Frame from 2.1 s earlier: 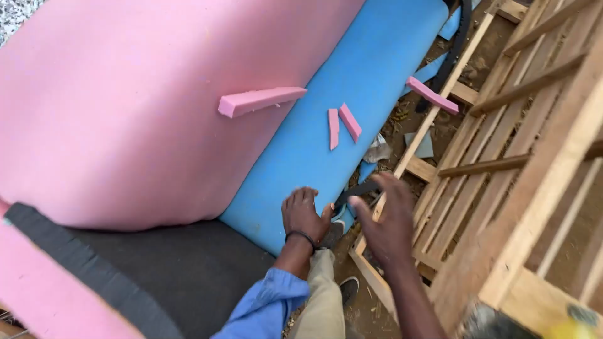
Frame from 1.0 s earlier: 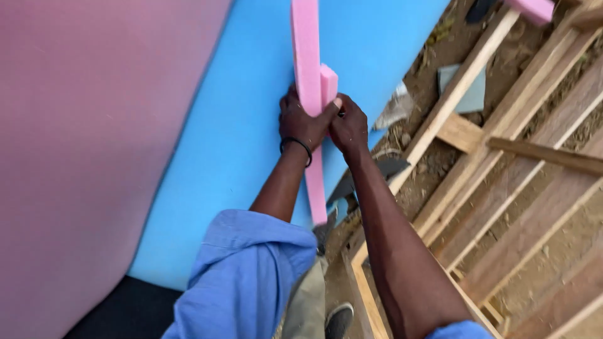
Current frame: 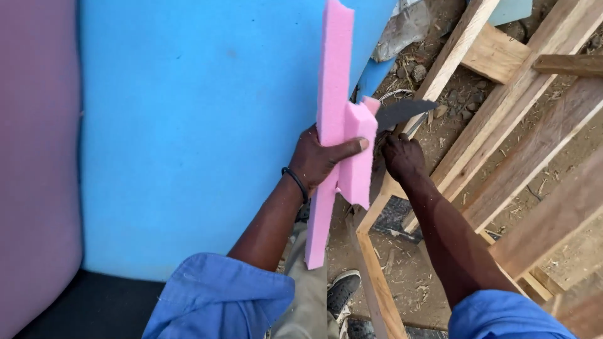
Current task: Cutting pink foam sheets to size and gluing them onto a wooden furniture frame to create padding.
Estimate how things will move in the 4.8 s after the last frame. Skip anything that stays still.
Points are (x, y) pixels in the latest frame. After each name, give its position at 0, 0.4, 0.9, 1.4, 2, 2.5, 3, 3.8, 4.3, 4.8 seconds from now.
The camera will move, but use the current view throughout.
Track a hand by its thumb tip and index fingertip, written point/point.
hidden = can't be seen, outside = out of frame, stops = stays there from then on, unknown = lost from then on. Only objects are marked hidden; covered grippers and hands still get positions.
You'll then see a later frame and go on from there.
long pink foam strip: (329, 132) (397, 33) (462, 5) stops
short pink foam piece: (357, 155) (531, 98) outside stops
short pink foam piece: (370, 107) (413, 42) outside stops
left hand: (366, 142)/(348, 127) outside unknown
right hand: (391, 156)/(389, 148) (474, 201)/(496, 208) unknown

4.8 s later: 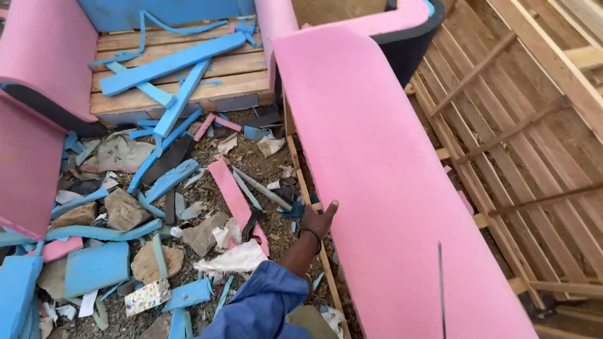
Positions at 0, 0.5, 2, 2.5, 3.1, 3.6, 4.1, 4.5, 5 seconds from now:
long thin cutting blade with wrapped handle: (442, 297) (351, 21) (374, 43) (359, 24) (343, 25) (332, 33) (360, 69) (366, 43) (399, 19)
left hand: (337, 199)/(308, 204) (295, 99)/(272, 104) (369, 35)/(361, 45) (365, 40)/(361, 48) (361, 39)/(358, 46) (361, 30)/(357, 33) (313, 46)/(329, 32) (312, 52)/(325, 40) (319, 49)/(328, 38)
right hand: (420, 290)/(422, 289) (353, 57)/(356, 62) (350, 49)/(345, 55) (339, 29)/(355, 29) (320, 32)/(338, 28) (304, 34)/(316, 38) (333, 71)/(341, 81) (343, 51)/(347, 54) (378, 37)/(384, 40)

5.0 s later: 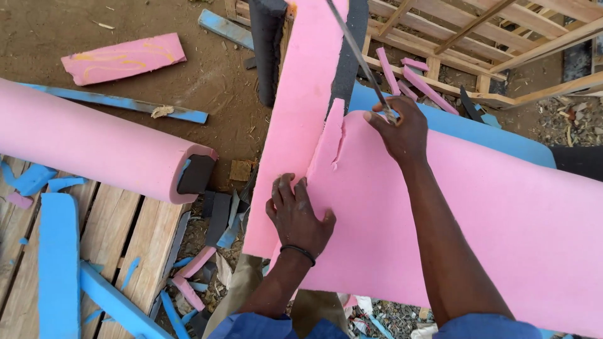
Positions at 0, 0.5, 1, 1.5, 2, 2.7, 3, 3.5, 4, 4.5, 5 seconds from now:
long thin cutting blade with wrapped handle: (360, 58) (326, 73) (318, 68) (384, 104) (336, 156) (314, 237) (318, 224) (301, 278) outside (432, 219) (427, 217)
tapered pink foam offcut: hidden hidden hidden (327, 157) (323, 169) (323, 176) (327, 176) (312, 161) (232, 140) (231, 200) (231, 200)
left hand: (327, 215)/(305, 184) (355, 152)/(334, 149) (353, 155)/(337, 154) (329, 159)/(311, 151) (325, 156)/(314, 160) (311, 152)/(307, 158) (323, 199)/(301, 189) (306, 194)/(296, 190) (222, 170)/(194, 170) (350, 212)/(336, 183) (384, 172)/(342, 139)
right hand: (365, 114)/(376, 109) (341, 138)/(350, 112) (351, 131)/(352, 107) (378, 159)/(371, 154) (322, 198)/(326, 177) (302, 289)/(312, 257) (309, 261)/(318, 227) (289, 329)/(298, 295) outside (410, 255)/(433, 234) (368, 129)/(362, 109)

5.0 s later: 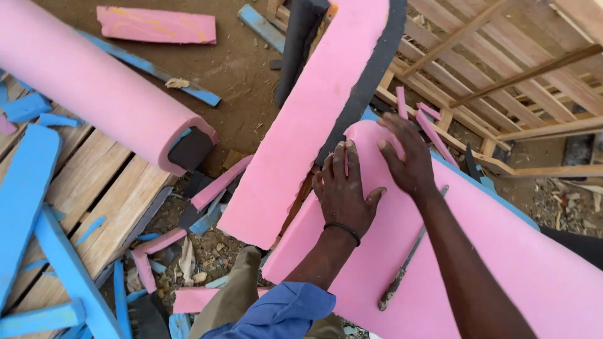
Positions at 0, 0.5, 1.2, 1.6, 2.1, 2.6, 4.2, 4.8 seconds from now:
left hand: (384, 190)/(351, 145) (369, 186)/(345, 165) (353, 181)/(334, 162) (316, 203)/(303, 198) (313, 211)/(303, 203) (324, 215)/(305, 202) (458, 154)/(446, 137) (431, 184)/(432, 160)
right hand: (379, 141)/(379, 120) (359, 157)/(352, 144) (337, 147)/(338, 143) (342, 148)/(337, 146) (425, 30)/(433, 27) (360, 116)/(364, 125) (316, 263)/(321, 247) unknown

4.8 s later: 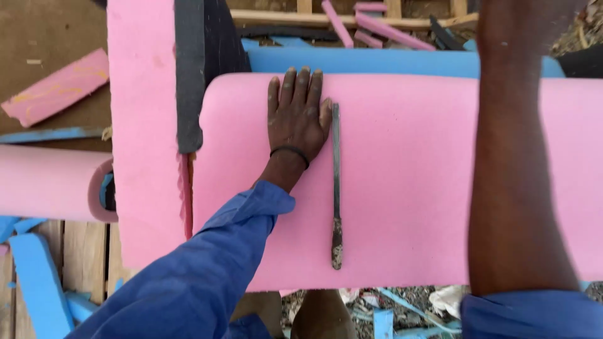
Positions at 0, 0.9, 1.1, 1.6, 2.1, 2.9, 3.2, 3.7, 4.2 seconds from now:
left hand: (324, 101)/(314, 72) (327, 116)/(316, 83) (325, 110)/(312, 75) (320, 111)/(306, 78) (309, 121)/(280, 77) (345, 64)/(309, 53) outside (420, 91)/(392, 69) (412, 95)/(390, 66)

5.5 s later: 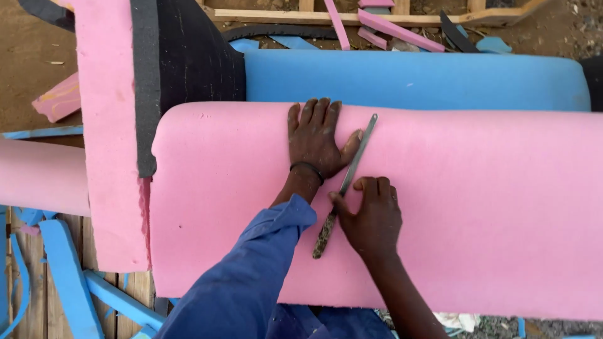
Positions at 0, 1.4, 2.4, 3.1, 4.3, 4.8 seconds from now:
long thin cutting blade with wrapped handle: (345, 186) (556, 268) outside outside outside hidden
left hand: (361, 134)/(338, 104) (501, 291)/(514, 254) outside outside outside outside
right hand: (341, 192)/(362, 183) (529, 263)/(508, 276) outside outside outside unknown

